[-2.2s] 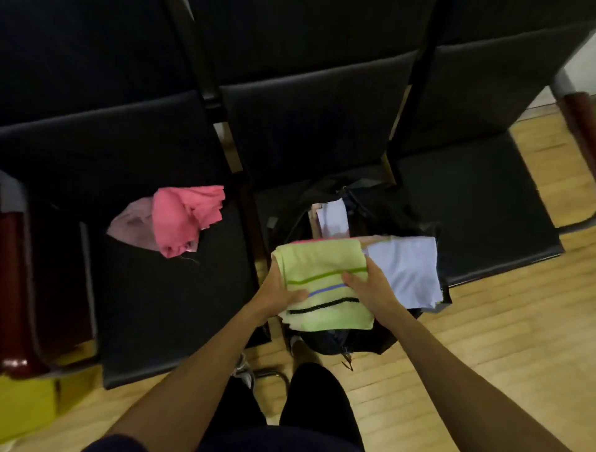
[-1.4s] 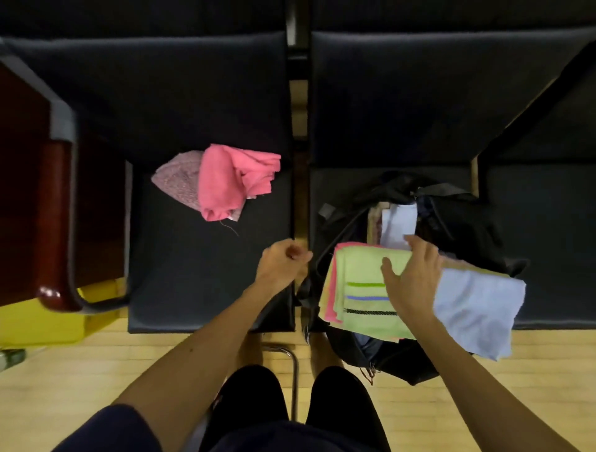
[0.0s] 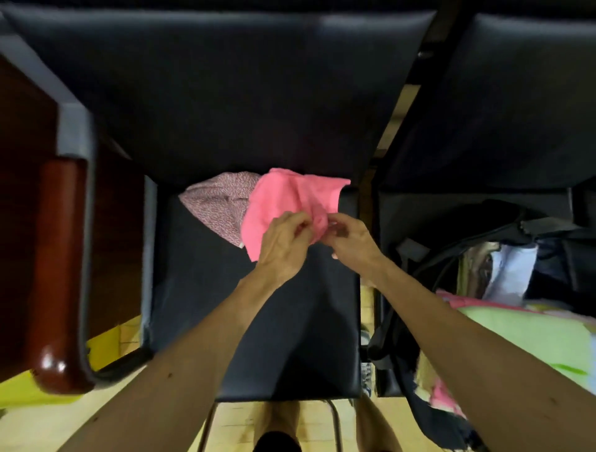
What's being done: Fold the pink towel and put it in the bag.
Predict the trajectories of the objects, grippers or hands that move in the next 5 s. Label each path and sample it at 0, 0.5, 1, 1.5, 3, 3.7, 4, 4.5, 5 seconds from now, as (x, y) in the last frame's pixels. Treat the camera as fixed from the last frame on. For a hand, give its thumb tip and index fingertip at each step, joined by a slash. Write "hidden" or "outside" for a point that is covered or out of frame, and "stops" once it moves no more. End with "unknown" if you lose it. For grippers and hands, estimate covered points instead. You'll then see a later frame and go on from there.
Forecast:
bright pink towel: (291, 205) outside hidden hidden hidden hidden hidden hidden hidden
right hand: (317, 237)/(314, 225) (449, 377)/(427, 302) unknown

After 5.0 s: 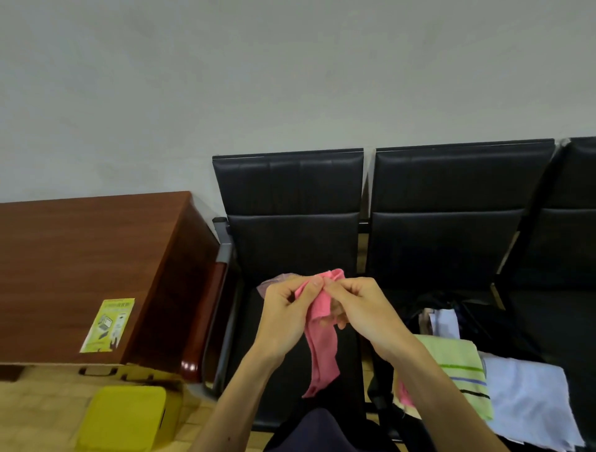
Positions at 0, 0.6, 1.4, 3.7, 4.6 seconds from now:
bright pink towel: (320, 331) (298, 325) (219, 296) (263, 320) (256, 312)
left hand: (316, 280)/(330, 276) (291, 279)/(302, 267) (189, 236)/(209, 238) (250, 310)/(264, 306) (229, 287)/(239, 277)
right hand: (323, 280)/(312, 297) (295, 261)/(286, 279) (274, 228)/(269, 233) (322, 245)/(293, 255) (282, 266)/(275, 276)

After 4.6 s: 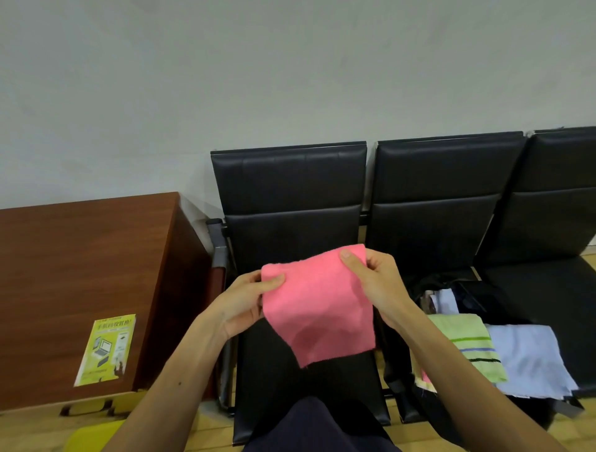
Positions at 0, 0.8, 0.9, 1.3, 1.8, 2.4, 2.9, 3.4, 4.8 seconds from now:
bright pink towel: (319, 303) (301, 265) (300, 264) (310, 256) (311, 273) (322, 288) (304, 322) (317, 305) (315, 302)
left hand: (286, 279)/(286, 270) (276, 209)/(274, 190) (273, 213)/(270, 195) (271, 220)/(266, 203) (272, 225)/(275, 219) (285, 244)/(288, 243) (274, 211)/(285, 213) (255, 262)/(311, 271) (281, 269)/(269, 259)
right hand: (345, 251)/(336, 264) (349, 218)/(358, 190) (349, 224)/(355, 199) (350, 225)/(356, 215) (354, 237)/(360, 233) (365, 266)/(372, 267) (340, 325)/(316, 301) (332, 284)/(317, 264) (338, 274)/(336, 255)

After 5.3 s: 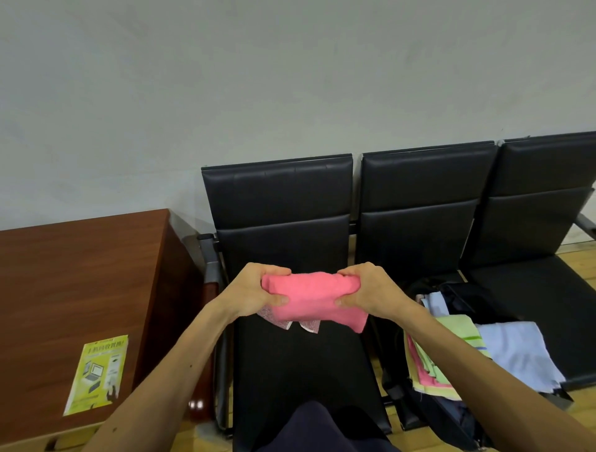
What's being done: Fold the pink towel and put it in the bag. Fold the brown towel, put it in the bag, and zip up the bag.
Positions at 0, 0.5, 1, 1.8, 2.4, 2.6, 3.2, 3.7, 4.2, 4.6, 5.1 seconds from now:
bright pink towel: (314, 296) (344, 296) (414, 302) (535, 346) (518, 347) (524, 343) (516, 348) stops
brownish towel with leaf pattern: (284, 322) (284, 322) (284, 322) (284, 322) (284, 322) (284, 322) (284, 322) (284, 322) (297, 308) (339, 308) (491, 301)
left hand: (286, 303)/(289, 271) (305, 283)/(316, 276) (376, 276)/(376, 274) (515, 344)/(494, 328) (497, 352)/(468, 333) (496, 336)/(482, 331) (339, 322)/(337, 321) (310, 338)/(307, 329) (316, 331)/(319, 333) (321, 280)/(325, 290) (434, 164)/(450, 166)
right hand: (337, 302)/(338, 278) (373, 291)/(386, 299) (437, 299)/(434, 299) (544, 325)/(540, 332) (532, 333)/(537, 337) (534, 334)/(544, 330) (366, 316)/(363, 311) (317, 332)/(314, 322) (319, 345)/(318, 339) (328, 287)/(322, 286) (458, 179)/(459, 176)

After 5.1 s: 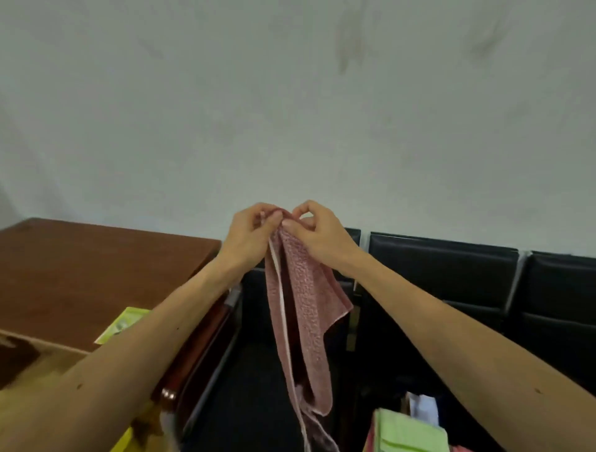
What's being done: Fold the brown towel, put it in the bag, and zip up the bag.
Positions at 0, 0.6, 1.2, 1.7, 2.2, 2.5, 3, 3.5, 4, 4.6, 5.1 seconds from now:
brownish towel with leaf pattern: (303, 312) (303, 299) (286, 294) (264, 304) (255, 296) (271, 291) (292, 300) (295, 308) (314, 313) (307, 344) (320, 338)
left hand: (278, 213)/(287, 216) (196, 179)/(205, 198) (215, 185)/(222, 203) (250, 199)/(260, 211) (245, 250)/(263, 218) (253, 217)/(250, 206) (267, 197)/(270, 200) (284, 186)/(291, 186) (284, 237)/(315, 261) (307, 276)/(322, 283) (311, 267)/(315, 277)
right hand: (283, 222)/(290, 222) (330, 222)/(355, 223) (309, 223)/(314, 241) (277, 218)/(280, 220) (279, 210)/(269, 212) (314, 229)/(312, 251) (347, 215)/(329, 228) (292, 306)/(292, 304) (350, 232)/(321, 235) (374, 277)/(345, 282) (357, 289)/(369, 286)

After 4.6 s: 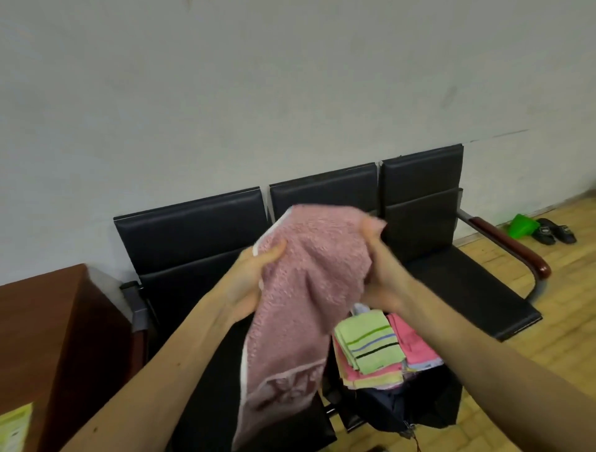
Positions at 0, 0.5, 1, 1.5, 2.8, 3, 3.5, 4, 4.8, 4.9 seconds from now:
brownish towel with leaf pattern: (300, 308) (307, 299) (301, 261) (296, 261) (329, 291) (341, 320) (327, 308) (322, 286) (337, 249) (331, 252)
left hand: (288, 244)/(298, 244) (283, 235)/(284, 243) (269, 216)/(269, 194) (269, 210)/(263, 197) (278, 190)/(301, 203) (256, 218)/(311, 234) (301, 279)/(283, 242) (297, 278)/(296, 243) (316, 203)/(318, 209) (315, 202)/(319, 214)
right hand: (355, 215)/(323, 233) (340, 233)/(343, 227) (333, 217)/(336, 185) (335, 213)/(338, 199) (357, 302)/(335, 269) (365, 275)/(347, 264) (362, 280)/(373, 264) (355, 264)/(354, 252) (384, 210)/(360, 229) (359, 246)/(349, 250)

